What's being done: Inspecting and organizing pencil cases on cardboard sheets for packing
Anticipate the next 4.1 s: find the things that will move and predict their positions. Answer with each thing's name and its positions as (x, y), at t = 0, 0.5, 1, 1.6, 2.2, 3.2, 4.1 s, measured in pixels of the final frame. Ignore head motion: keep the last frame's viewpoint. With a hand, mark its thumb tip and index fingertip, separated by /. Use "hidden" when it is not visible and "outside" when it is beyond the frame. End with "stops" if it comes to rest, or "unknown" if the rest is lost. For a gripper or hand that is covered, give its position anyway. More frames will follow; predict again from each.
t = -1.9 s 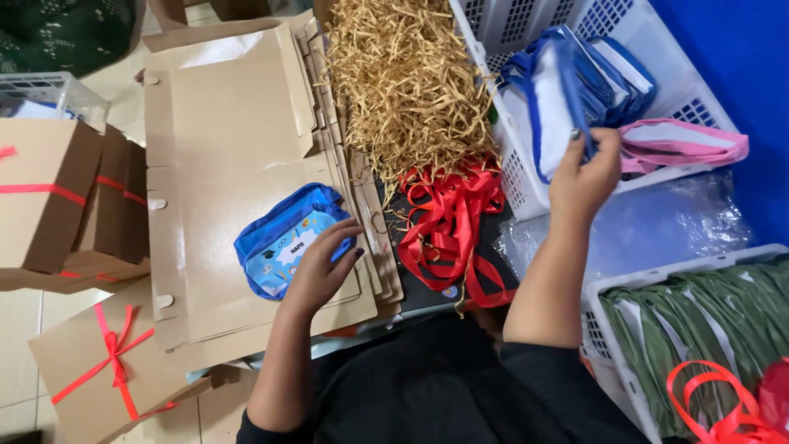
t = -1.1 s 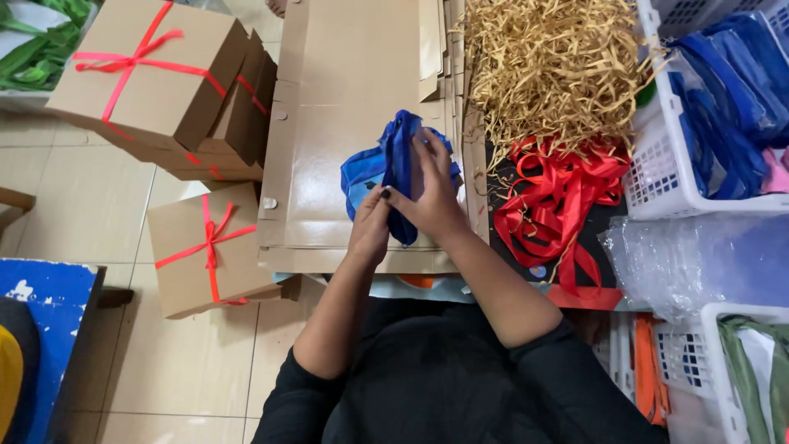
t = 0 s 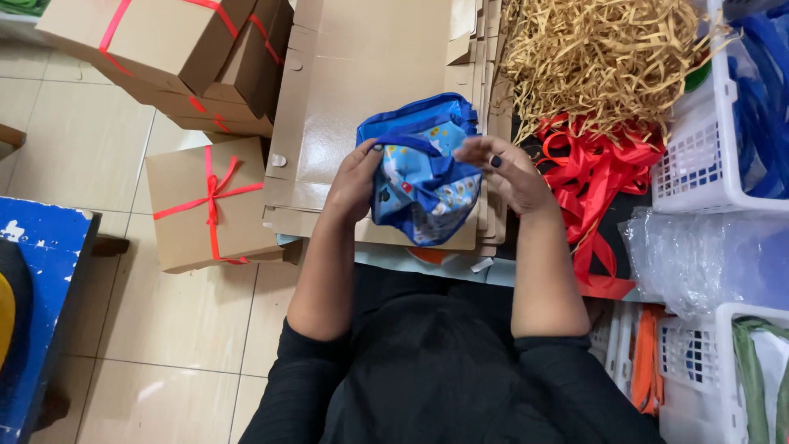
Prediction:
light blue pencil case labeled SHANU: (425, 185) (442, 151) (438, 165) (458, 187) (433, 174) (433, 164) (441, 174)
left hand: (384, 150)/(395, 144) (411, 175)/(407, 142) (387, 160)/(397, 153) (411, 208)/(419, 214) (400, 184)/(383, 177) (401, 172)/(374, 146) (403, 166)/(395, 158)
right hand: (493, 160)/(472, 142) (489, 137)/(481, 132) (501, 129)/(490, 142) (517, 130)/(515, 147) (480, 155)/(498, 149) (458, 188)/(468, 168) (508, 156)/(498, 161)

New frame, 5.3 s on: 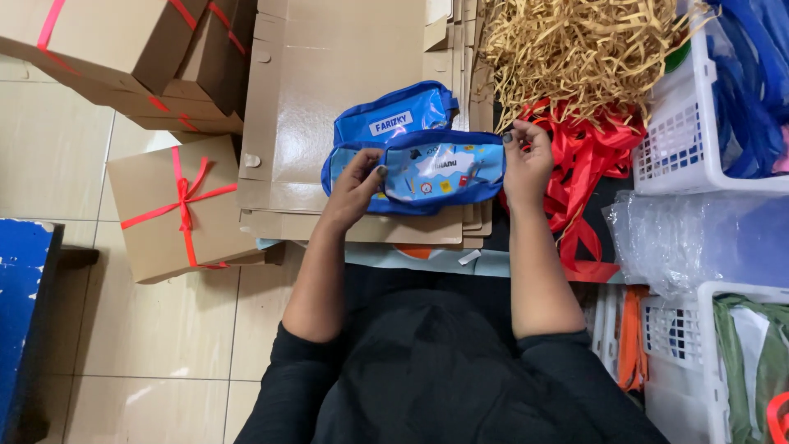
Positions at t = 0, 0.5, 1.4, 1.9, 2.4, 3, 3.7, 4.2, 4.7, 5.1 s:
light blue pencil case labeled SHANU: (443, 169) (427, 117) (428, 155) (446, 172) (461, 131) (446, 117) (402, 138) (401, 127) (401, 126) (398, 117)
left hand: (384, 169)/(382, 159) (394, 166)/(384, 165) (339, 151)/(343, 145) (361, 164)/(358, 164) (408, 185)/(408, 182) (387, 182)/(378, 176) (391, 167)/(344, 148) (362, 155)/(344, 140) (410, 167)/(404, 130) (407, 163)/(401, 124)
right hand: (508, 132)/(517, 123) (413, 166)/(446, 153) (489, 169)/(481, 126) (495, 177)/(479, 140) (464, 162)/(451, 148) (468, 179)/(460, 133) (450, 125)/(437, 132) (447, 137)/(467, 92) (405, 155)/(414, 122) (423, 161)/(429, 111)

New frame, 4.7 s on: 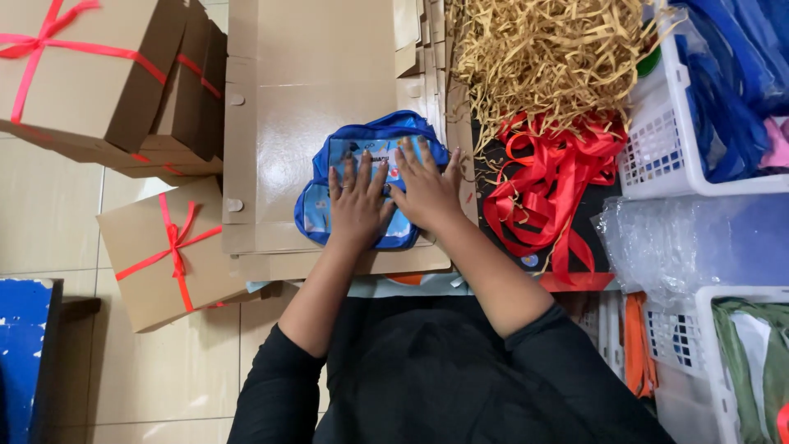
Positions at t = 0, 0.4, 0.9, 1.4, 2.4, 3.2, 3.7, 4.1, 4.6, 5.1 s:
light blue pencil case labeled SHANU: (382, 158) (379, 149) (378, 138) stops
dark blue pencil case labeled AZKA B.: hidden hidden hidden hidden outside (394, 190) (407, 202) (395, 218) (409, 203) (420, 201)
left hand: (395, 197)/(386, 162) (392, 193)/(382, 155) (393, 170)/(388, 141) (422, 179)/(426, 164) (378, 228)/(382, 210) (377, 178)/(386, 166) (350, 171)/(368, 171) (334, 178)/(354, 177) (390, 215)/(379, 181) (376, 212)/(382, 208)
right hand: (389, 186)/(395, 151) (408, 191)/(407, 143) (683, 128)/(694, 127) (724, 95)/(724, 98) outside (376, 197)/(401, 149) (441, 170)/(426, 171) (441, 202)/(417, 190) (448, 179)/(438, 174) (472, 157)/(469, 161)

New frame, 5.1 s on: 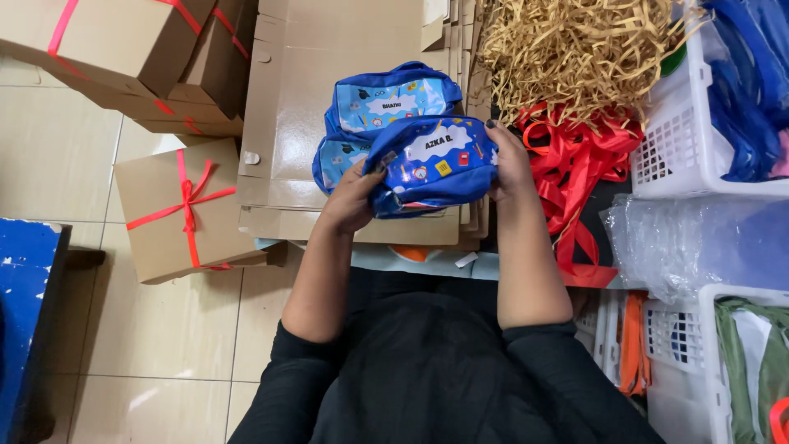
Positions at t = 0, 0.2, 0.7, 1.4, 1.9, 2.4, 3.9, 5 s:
dark blue pencil case labeled AZKA B.: (433, 163) (440, 178) (445, 175) (415, 158) (416, 161) (418, 161) (422, 153) (441, 137)
left hand: (389, 166)/(395, 164) (382, 177)/(394, 193) (390, 188)/(389, 215) (376, 166)/(358, 164) (378, 160)/(356, 143) (369, 147)/(367, 131) (369, 158)/(365, 151) (382, 172)/(381, 161)
right hand: (488, 124)/(484, 129) (493, 126)/(496, 136) (510, 123)/(511, 130) (480, 152)/(486, 141) (463, 152)/(467, 138) (470, 143)/(470, 138) (470, 135)/(470, 119) (488, 137)/(505, 135)

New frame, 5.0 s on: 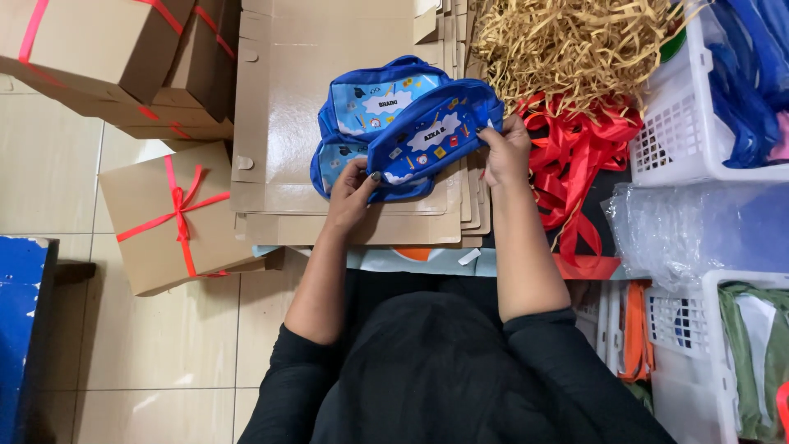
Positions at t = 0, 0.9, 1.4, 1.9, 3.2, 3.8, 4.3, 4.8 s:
dark blue pencil case labeled AZKA B.: (434, 133) (423, 111) (356, 114) (366, 118) (372, 117) (406, 104) (405, 119) (425, 151)
left hand: (376, 172)/(374, 161) (388, 181)/(377, 170) (362, 157)/(346, 142) (373, 162)/(353, 146) (366, 155)/(364, 151) (390, 175)/(393, 173) (376, 174)/(383, 176) (345, 170)/(348, 171)
right hand: (482, 131)/(499, 129) (408, 142)/(415, 137) (403, 169)/(408, 150) (401, 172)/(406, 163) (391, 172)/(409, 145) (404, 148)/(422, 136) (434, 157)/(436, 135) (496, 132)/(466, 120)

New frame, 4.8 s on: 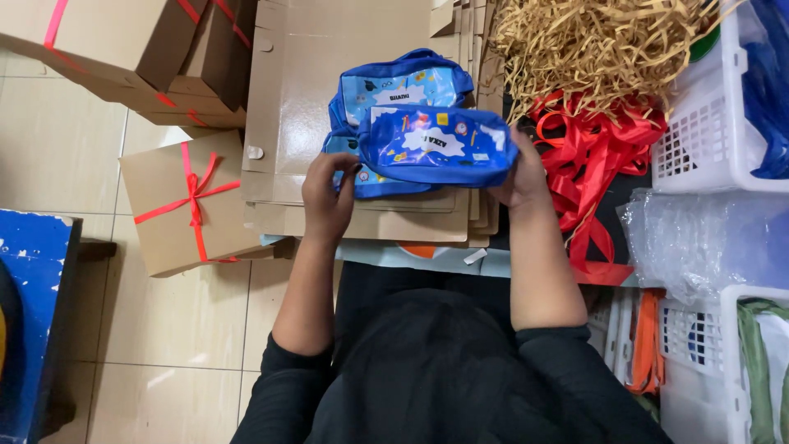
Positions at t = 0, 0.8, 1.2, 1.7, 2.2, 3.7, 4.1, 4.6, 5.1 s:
dark blue pencil case labeled AZKA B.: (436, 147) (440, 134) (446, 148) (441, 148) (416, 132) stops
clear plastic bag: hidden hidden hidden hidden hidden (786, 241) (770, 243) outside (738, 231)
left hand: (355, 163)/(357, 165) (335, 162)/(325, 138) (408, 191)/(395, 158) (380, 156)/(385, 156) (369, 122)/(357, 109) (417, 155)/(413, 119) (420, 154)/(418, 118) (464, 158)/(462, 123) (622, 190)/(635, 176)
right hand: (511, 130)/(480, 117) (482, 167)/(482, 143) (462, 162)/(460, 145) (473, 137)/(478, 128) (461, 118)/(475, 119) (766, 197)/outside (738, 228)/(759, 210) (777, 187)/outside (592, 212)/(601, 198)

